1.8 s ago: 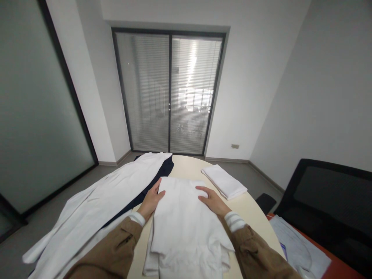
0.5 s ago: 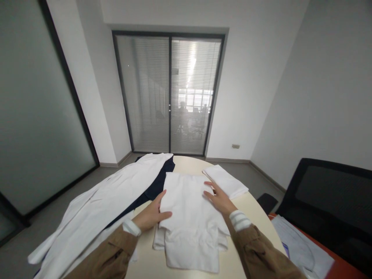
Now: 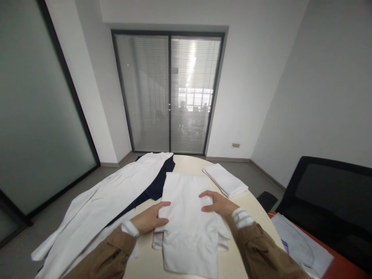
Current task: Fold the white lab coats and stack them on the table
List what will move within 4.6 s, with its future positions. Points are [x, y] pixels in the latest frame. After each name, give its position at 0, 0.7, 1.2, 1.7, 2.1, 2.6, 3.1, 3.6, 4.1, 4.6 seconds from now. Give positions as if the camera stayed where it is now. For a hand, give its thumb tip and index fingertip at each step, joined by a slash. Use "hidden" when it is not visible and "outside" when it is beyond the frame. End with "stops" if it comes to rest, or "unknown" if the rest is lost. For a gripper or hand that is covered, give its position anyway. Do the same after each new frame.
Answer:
white lab coat: [187, 217] [190, 217] [190, 217] [190, 219] [185, 201] [184, 206] stops
left hand: [168, 223]/[171, 205] [168, 231]/[174, 212] [167, 212]/[169, 199] [168, 200]/[168, 195] [165, 188]/[163, 180] [180, 220]/[183, 199] [176, 210]/[175, 195] [163, 201]/[159, 191] [165, 202]/[167, 195] [173, 214]/[171, 196]
right hand: [203, 209]/[201, 198] [205, 201]/[202, 194] [205, 202]/[204, 195] [208, 193]/[213, 197] [205, 182]/[205, 184] [189, 215]/[185, 194] [191, 211]/[187, 200] [209, 198]/[208, 190] [201, 206]/[200, 201] [205, 197]/[202, 187]

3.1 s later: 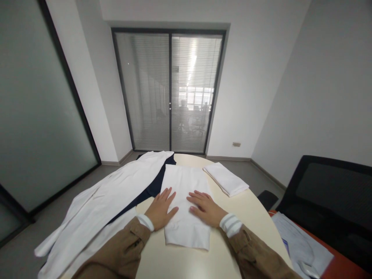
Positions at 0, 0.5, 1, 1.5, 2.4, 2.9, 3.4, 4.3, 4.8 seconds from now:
white lab coat: [185, 203] [187, 203] [186, 204] [187, 203] [187, 193] [186, 194] [185, 195] [186, 210] [187, 218]
left hand: [177, 208]/[176, 193] [164, 199]/[160, 189] [166, 200]/[168, 193] [174, 211]/[172, 194] [171, 195]/[168, 188] [168, 201]/[167, 203] [166, 209]/[165, 211] [184, 221]/[187, 202] [188, 233]/[188, 212]
right hand: [192, 209]/[188, 198] [210, 196]/[209, 188] [202, 204]/[200, 199] [206, 195]/[203, 185] [206, 195]/[208, 192] [207, 214]/[206, 213] [208, 219]/[205, 212] [190, 226]/[185, 206] [179, 193]/[180, 180]

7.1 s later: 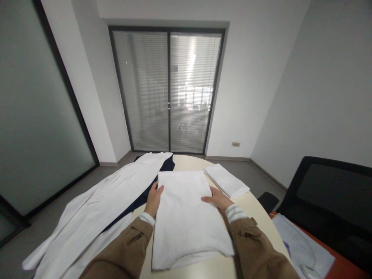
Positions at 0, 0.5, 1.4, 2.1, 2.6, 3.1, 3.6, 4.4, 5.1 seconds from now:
white lab coat: [187, 219] [189, 209] [189, 214] [187, 208] [188, 207] [191, 208] [187, 209] [185, 209] [190, 207]
left hand: [164, 186]/[164, 181] [167, 194]/[170, 185] [165, 190]/[163, 184] [163, 184]/[164, 186] [168, 193]/[165, 184] [184, 220]/[189, 198] [186, 216]/[186, 199] [190, 213]/[185, 193] [175, 196]/[170, 187]
right hand: [203, 199]/[198, 188] [209, 196]/[201, 184] [207, 192]/[204, 189] [206, 193]/[203, 187] [207, 193]/[212, 195] [205, 195]/[214, 196] [187, 194]/[183, 186] [192, 194]/[195, 187] [201, 199]/[198, 191]

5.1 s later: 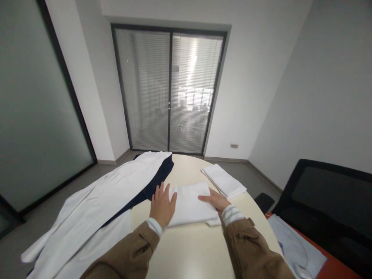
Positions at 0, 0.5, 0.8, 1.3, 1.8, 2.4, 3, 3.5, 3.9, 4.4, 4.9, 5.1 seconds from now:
white lab coat: [189, 205] [195, 190] [196, 185] [220, 169] [223, 172] [228, 175] stops
white lab coat: [99, 202] [99, 202] [99, 202] [99, 202] [99, 202] [99, 202] [99, 200] [102, 195] [114, 195] [110, 195] [106, 194] [108, 193]
left hand: [174, 194]/[169, 185] [178, 191]/[175, 186] [167, 185]/[167, 184] [183, 203]/[184, 202] [183, 204]/[185, 203] [182, 205]/[185, 201] [132, 179]/[127, 171] [149, 177]/[154, 172] [167, 196]/[174, 200] [148, 185]/[140, 170] [141, 173]/[141, 171] [154, 172]/[156, 169]
right hand: [200, 197]/[197, 190] [211, 188]/[208, 182] [212, 185]/[209, 180] [229, 177]/[232, 174] unknown

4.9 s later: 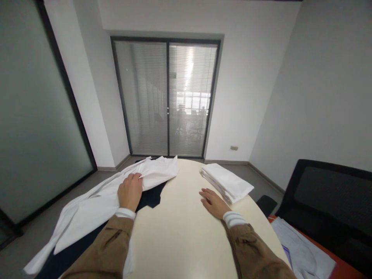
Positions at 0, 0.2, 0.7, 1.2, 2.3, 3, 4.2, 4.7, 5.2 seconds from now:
white lab coat: [105, 201] [106, 200] [129, 209] [145, 201] [164, 209] [171, 208] [171, 221] [169, 219] [172, 218]
left hand: [140, 179]/[140, 177] [153, 177]/[155, 174] [181, 211]/[180, 211] [167, 208]/[172, 195] [205, 243]/[206, 238] [182, 228]/[187, 225] [154, 229]/[161, 210] [149, 225]/[159, 217] [168, 222]/[170, 223]
right hand: [203, 200]/[199, 193] [202, 200]/[198, 193] [188, 207]/[185, 206] [210, 185]/[206, 181] unknown

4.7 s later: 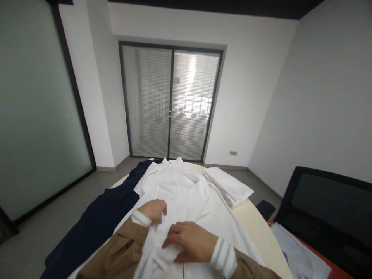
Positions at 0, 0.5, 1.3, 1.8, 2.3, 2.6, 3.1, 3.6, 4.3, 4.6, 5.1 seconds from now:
left hand: [157, 223]/[165, 216] [177, 220]/[178, 221] [151, 203]/[148, 195] [119, 177]/[120, 173] [144, 198]/[139, 196] [137, 201]/[138, 194] [137, 213]/[137, 193] [176, 205]/[171, 197] [162, 207]/[160, 206] [134, 189]/[131, 179] [119, 186]/[116, 189]
right hand: [175, 267]/[165, 249] [185, 248]/[190, 236] [184, 241]/[180, 229] [183, 249]/[178, 232] outside/[159, 250] outside/[166, 247] [173, 275]/[167, 265] outside [162, 267]/[156, 230] [163, 273]/[156, 233] [164, 271]/[157, 234]

